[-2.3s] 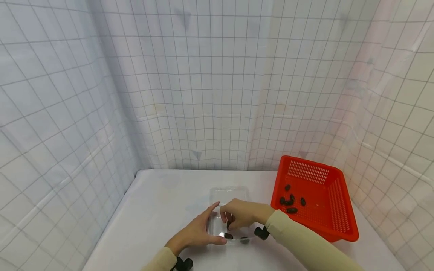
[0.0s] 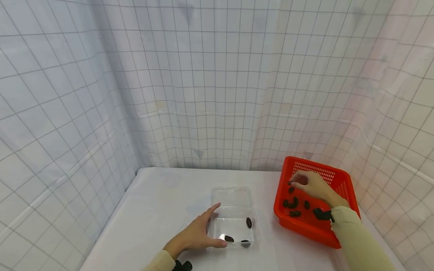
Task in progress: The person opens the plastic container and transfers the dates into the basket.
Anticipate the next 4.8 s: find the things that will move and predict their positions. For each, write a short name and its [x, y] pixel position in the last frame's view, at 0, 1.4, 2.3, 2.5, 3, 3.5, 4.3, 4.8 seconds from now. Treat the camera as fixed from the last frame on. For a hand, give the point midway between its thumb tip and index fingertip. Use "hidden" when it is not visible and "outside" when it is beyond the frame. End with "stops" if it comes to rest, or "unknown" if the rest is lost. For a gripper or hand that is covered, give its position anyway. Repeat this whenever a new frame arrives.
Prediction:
dark brown date: [290, 183] [300, 197] stops
right hand: [284, 185] [285, 180] [253, 195] [242, 203] [226, 222] [219, 238] [221, 239] [221, 235]

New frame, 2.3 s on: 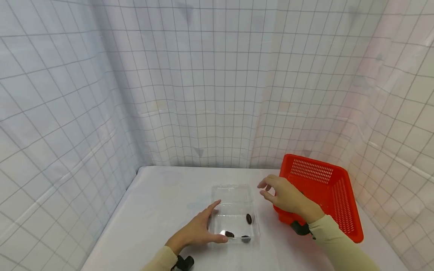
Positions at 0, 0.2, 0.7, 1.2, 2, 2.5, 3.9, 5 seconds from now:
dark brown date: [229, 234] [229, 234] [229, 234] [229, 234] [228, 233] [228, 227] [239, 212] [258, 201]
right hand: [253, 192] [242, 199] [226, 218] [220, 233] [222, 235] [222, 231] [232, 216] [249, 204]

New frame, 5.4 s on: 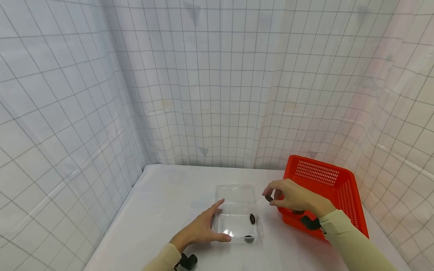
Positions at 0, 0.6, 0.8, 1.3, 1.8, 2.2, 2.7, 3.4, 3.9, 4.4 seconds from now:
dark brown date: [269, 198] [279, 194] [282, 193] [290, 192] [301, 190] [306, 192] [314, 219] stops
right hand: [260, 201] [269, 197] [273, 196] [282, 195] [293, 194] [298, 195] [299, 197] [290, 196] [278, 196] [258, 202]

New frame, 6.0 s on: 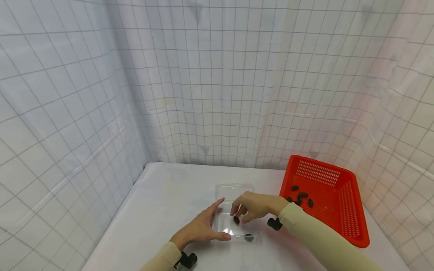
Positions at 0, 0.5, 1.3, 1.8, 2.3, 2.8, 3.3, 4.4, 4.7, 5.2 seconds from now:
dark brown date: [237, 220] [237, 223] [235, 223] [233, 223] [234, 221] [237, 219] [245, 212] [264, 201] [271, 197] [283, 193]
right hand: [230, 221] [229, 225] [227, 225] [226, 224] [226, 222] [229, 220] [236, 214] [256, 203] [263, 198] [274, 195]

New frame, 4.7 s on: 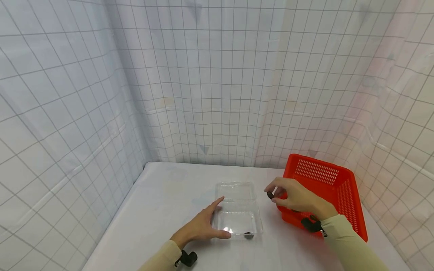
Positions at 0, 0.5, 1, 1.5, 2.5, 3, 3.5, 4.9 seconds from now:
dark brown date: [270, 195] [281, 191] [290, 188] [294, 186] [295, 196] stops
right hand: [263, 197] [273, 193] [284, 191] [288, 187] [282, 186] [274, 187] [266, 190] [244, 216]

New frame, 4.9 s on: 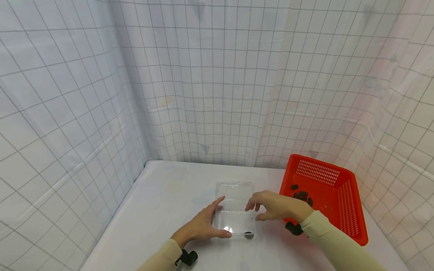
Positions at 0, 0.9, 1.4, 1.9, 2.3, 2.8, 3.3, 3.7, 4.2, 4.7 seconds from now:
dark brown date: [249, 235] [249, 235] [247, 234] [245, 233] [243, 231] [242, 229] [239, 225] [238, 223] [241, 221] [244, 219]
right hand: [244, 216] [236, 233] [235, 233] [236, 233] [235, 232] [234, 230] [232, 225] [231, 223] [232, 222] [235, 222]

